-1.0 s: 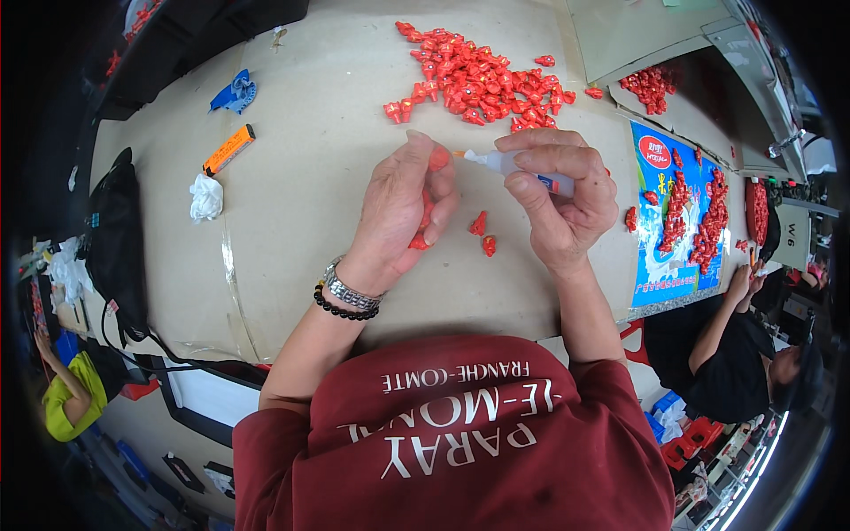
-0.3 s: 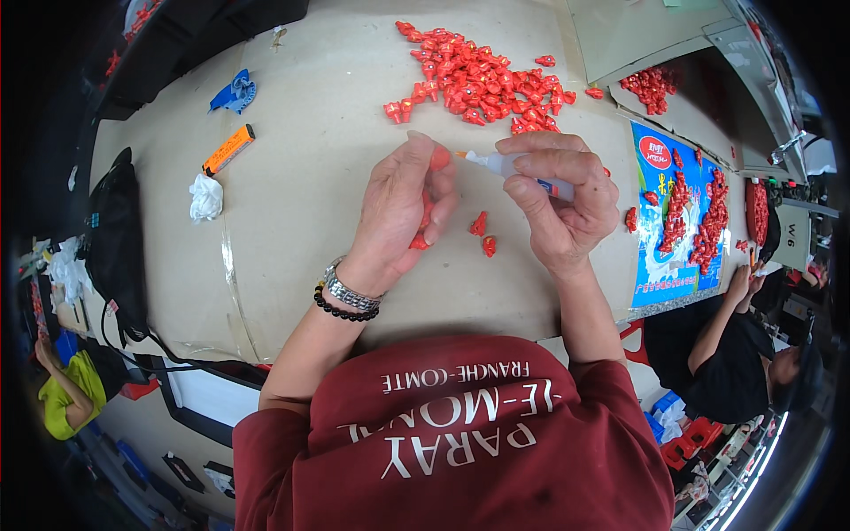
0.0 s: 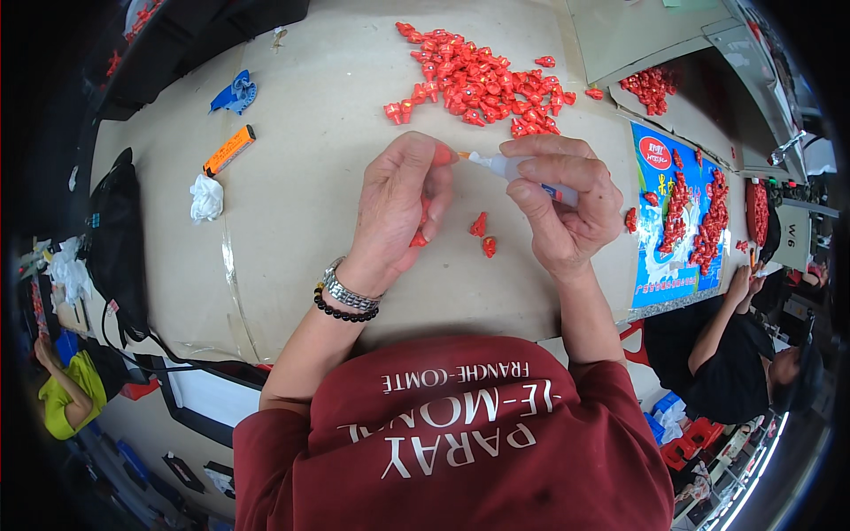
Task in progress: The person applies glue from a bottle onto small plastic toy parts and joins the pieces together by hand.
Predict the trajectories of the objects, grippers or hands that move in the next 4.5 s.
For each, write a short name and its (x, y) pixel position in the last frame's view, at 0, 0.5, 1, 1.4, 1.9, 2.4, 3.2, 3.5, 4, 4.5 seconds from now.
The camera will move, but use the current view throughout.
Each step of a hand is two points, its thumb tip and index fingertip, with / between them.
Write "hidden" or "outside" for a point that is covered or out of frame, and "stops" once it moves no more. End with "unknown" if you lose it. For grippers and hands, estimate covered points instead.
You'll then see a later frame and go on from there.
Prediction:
small white glue bottle: (522, 171) (526, 171) (528, 172) (530, 177) (527, 182) (667, 126) (585, 180) (560, 188) (464, 221) (496, 184)
red plastic toy body piece: (441, 155) (446, 151) (446, 147) (444, 148) (438, 149) (424, 142) (419, 148) (414, 144) (387, 124) (384, 123)
handful of red plastic toy pieces: (421, 226) (418, 225) (415, 226) (414, 228) (412, 228) (406, 222) (404, 219) (395, 223) (376, 203) (374, 203)
left hand: (421, 135)/(447, 161) (421, 134)/(452, 152) (434, 143)/(445, 139) (441, 152)/(441, 139) (442, 151)/(437, 139) (396, 138)/(427, 132) (387, 139)/(418, 153) (385, 140)/(412, 137) (362, 123)/(388, 117) (363, 123)/(386, 121)
right hand: (511, 179)/(531, 166) (518, 177)/(538, 166) (519, 180)/(542, 167) (521, 183)/(544, 168) (519, 188)/(547, 164) (666, 134)/(680, 113) (549, 178)/(566, 177) (526, 189)/(535, 182) (453, 232)/(468, 214) (474, 193)/(481, 179)

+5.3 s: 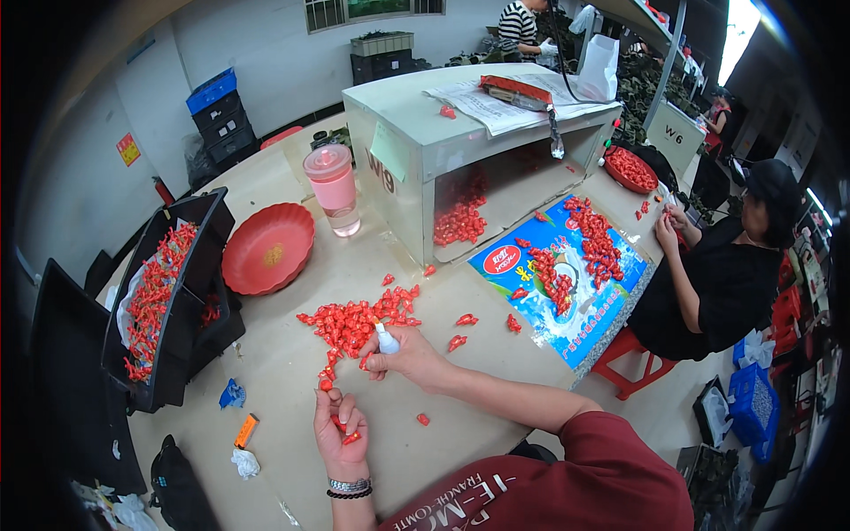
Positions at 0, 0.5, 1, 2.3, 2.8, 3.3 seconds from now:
small white glue bottle: (386, 341) (404, 335) (404, 347) (442, 407) (433, 359) (421, 375)
red plastic toy body piece: (325, 385) (348, 388) (358, 388) (333, 382) (374, 383) (380, 388)
handful of red plastic toy pieces: (345, 430) (364, 437) (370, 437) (354, 429) (383, 437) (386, 439)
red plastic toy head piece: (422, 419) (422, 419) (422, 419) (417, 414) (397, 375) (383, 384)
left hand: (315, 391)/(326, 385) (337, 395)/(348, 386) (344, 393)/(358, 385) (315, 384)/(332, 383) (362, 389)/(379, 389) (374, 392)/(381, 396)
right hand: (367, 362)/(366, 356) (380, 355)/(377, 347) (382, 363)/(380, 357) (428, 414)/(425, 404) (405, 374)/(406, 368) (394, 386)/(396, 375)

